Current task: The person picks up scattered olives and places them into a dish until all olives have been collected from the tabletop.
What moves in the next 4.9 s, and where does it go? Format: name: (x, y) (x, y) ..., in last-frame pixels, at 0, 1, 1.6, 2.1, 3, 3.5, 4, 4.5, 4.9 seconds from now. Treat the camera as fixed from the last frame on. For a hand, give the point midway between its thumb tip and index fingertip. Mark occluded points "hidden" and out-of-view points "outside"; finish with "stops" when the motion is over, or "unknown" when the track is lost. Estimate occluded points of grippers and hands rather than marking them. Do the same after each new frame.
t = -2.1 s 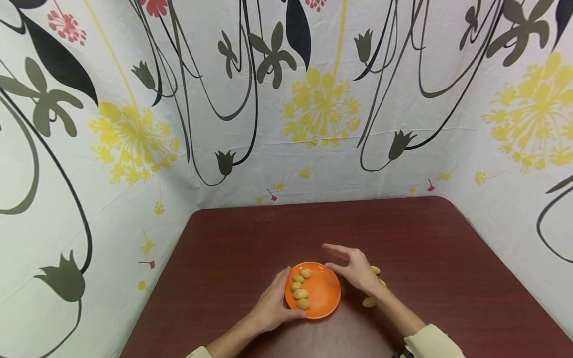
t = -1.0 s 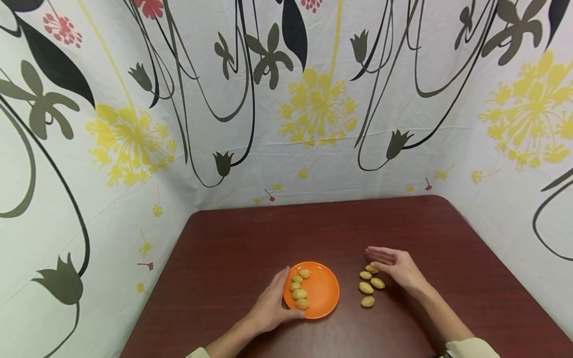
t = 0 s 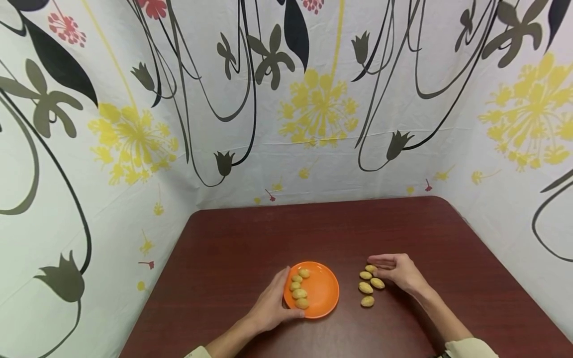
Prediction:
yellow-green olive: (372, 268) (371, 266) (365, 258) (349, 255) (318, 269) (310, 281) stops
right hand: (376, 266) (376, 265) (369, 257) (353, 256) (322, 269) (314, 279) (312, 284) (312, 280) (313, 279)

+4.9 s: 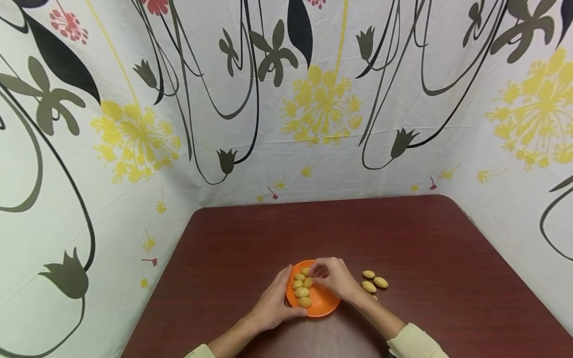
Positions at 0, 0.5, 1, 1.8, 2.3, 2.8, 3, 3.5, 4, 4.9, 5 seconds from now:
yellow-green olive: (369, 274) (369, 274) (369, 274) (369, 274) (369, 274) (369, 274) (369, 274) (369, 275) (369, 273) (364, 266) (362, 265)
right hand: (315, 278) (315, 277) (318, 275) (348, 253) (366, 257) (374, 267) (373, 270) (374, 272) (374, 270) (368, 263) (366, 263)

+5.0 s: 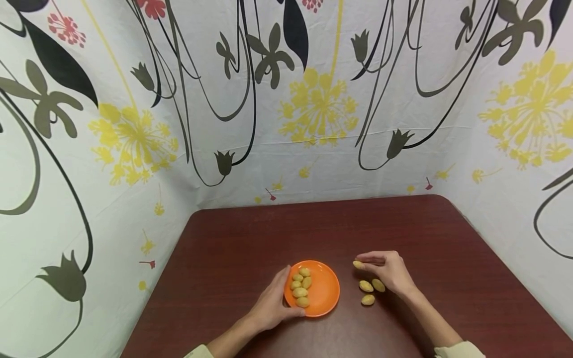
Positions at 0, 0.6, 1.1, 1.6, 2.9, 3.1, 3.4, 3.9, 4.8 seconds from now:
yellow-green olive: (359, 265) (340, 271) (327, 278) (318, 290) (310, 294) stops
right hand: (363, 262) (345, 268) (331, 277) (320, 288) (317, 289) (316, 288) (316, 287) (323, 282) (358, 261)

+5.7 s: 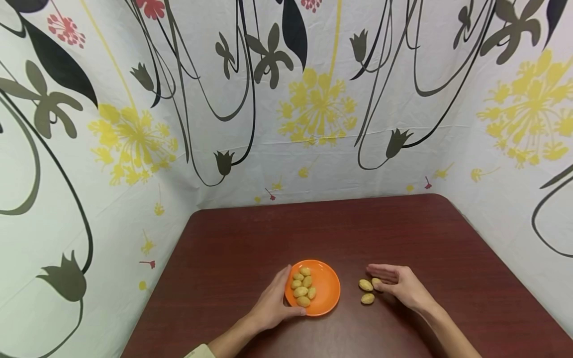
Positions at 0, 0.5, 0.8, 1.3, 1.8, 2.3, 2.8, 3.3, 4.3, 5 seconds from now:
yellow-green olive: (377, 283) (377, 285) (378, 284) (376, 282) (371, 276) (357, 275) (340, 280) (330, 290) (318, 301) (315, 303)
right hand: (375, 275) (377, 280) (377, 280) (377, 278) (373, 273) (359, 272) (342, 279) (332, 289) (323, 298) (323, 300)

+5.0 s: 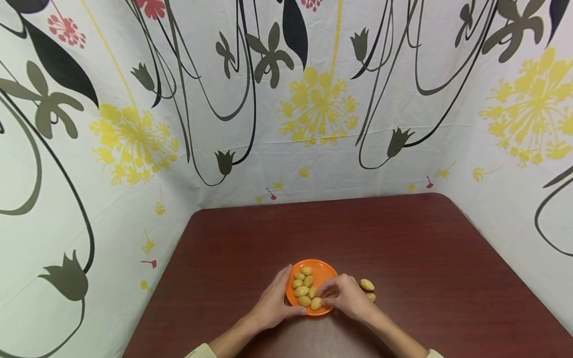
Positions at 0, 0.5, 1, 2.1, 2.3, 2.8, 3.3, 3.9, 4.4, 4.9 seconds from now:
yellow-green olive: (367, 284) (367, 284) hidden (365, 286) (365, 286) (365, 286) (366, 285) (354, 276) (338, 272) (325, 273)
right hand: (324, 299) (330, 288) (350, 274) (368, 283) (368, 284) (366, 284) (367, 284) (355, 275) (341, 271) (328, 272)

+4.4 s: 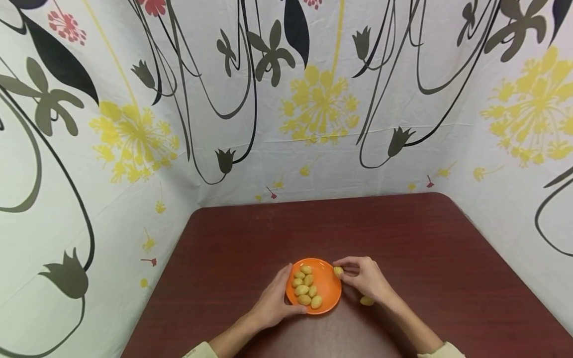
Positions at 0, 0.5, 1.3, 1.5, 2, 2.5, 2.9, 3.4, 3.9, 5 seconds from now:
yellow-green olive: (338, 271) (326, 273) (318, 276) stops
yellow-green olive: (366, 301) (366, 301) (366, 301) (366, 301) (366, 301) (366, 301) (366, 301) (366, 301) (368, 302) (354, 288)
right hand: (341, 270) (328, 271) (320, 274) (318, 274) (319, 273) (328, 266) (343, 264) (359, 274) (363, 297) (353, 286)

